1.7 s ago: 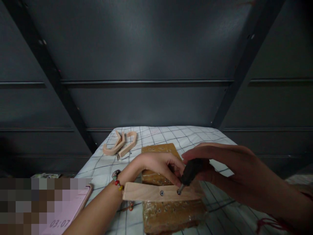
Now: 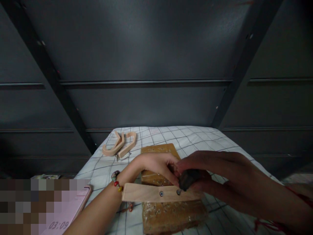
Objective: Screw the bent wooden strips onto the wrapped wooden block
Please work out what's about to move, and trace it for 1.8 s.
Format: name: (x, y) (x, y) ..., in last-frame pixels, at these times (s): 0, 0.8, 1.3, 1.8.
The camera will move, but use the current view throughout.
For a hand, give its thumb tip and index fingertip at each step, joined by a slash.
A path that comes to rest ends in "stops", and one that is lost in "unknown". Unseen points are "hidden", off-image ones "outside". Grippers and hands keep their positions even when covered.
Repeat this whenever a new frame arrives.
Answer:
black-handled screwdriver: (189, 178) (182, 168) (191, 181) (192, 173)
right hand: (193, 181)/(177, 170) (180, 172)/(169, 155) (192, 186)/(182, 176) (178, 180)/(184, 173)

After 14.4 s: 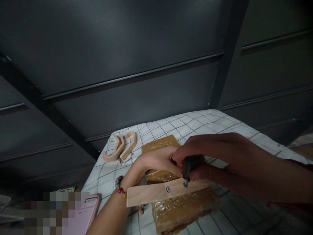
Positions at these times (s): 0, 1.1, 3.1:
black-handled screwdriver: (189, 167) (193, 175) (187, 173)
left hand: (187, 179)/(187, 172) (188, 179)/(194, 171) unknown
right hand: (188, 169)/(175, 165) (186, 187)/(183, 176) (190, 171)/(167, 167)

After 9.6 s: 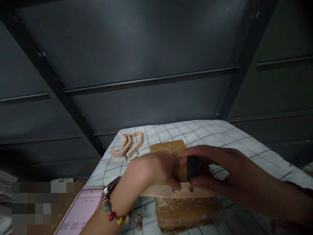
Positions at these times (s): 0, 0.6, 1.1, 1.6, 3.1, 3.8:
black-handled screwdriver: (193, 168) (201, 166) (196, 170) (206, 169) (201, 143) (195, 174)
left hand: (182, 191)/(182, 173) (180, 192)/(184, 171) (182, 188)/(181, 176) (181, 190)/(180, 174) (166, 169)/(168, 156) (165, 172)/(164, 146)
right hand: (192, 174)/(182, 163) (186, 167)/(193, 159) (202, 170)/(184, 161) (193, 167)/(207, 165) (204, 143)/(201, 137) (205, 173)/(210, 173)

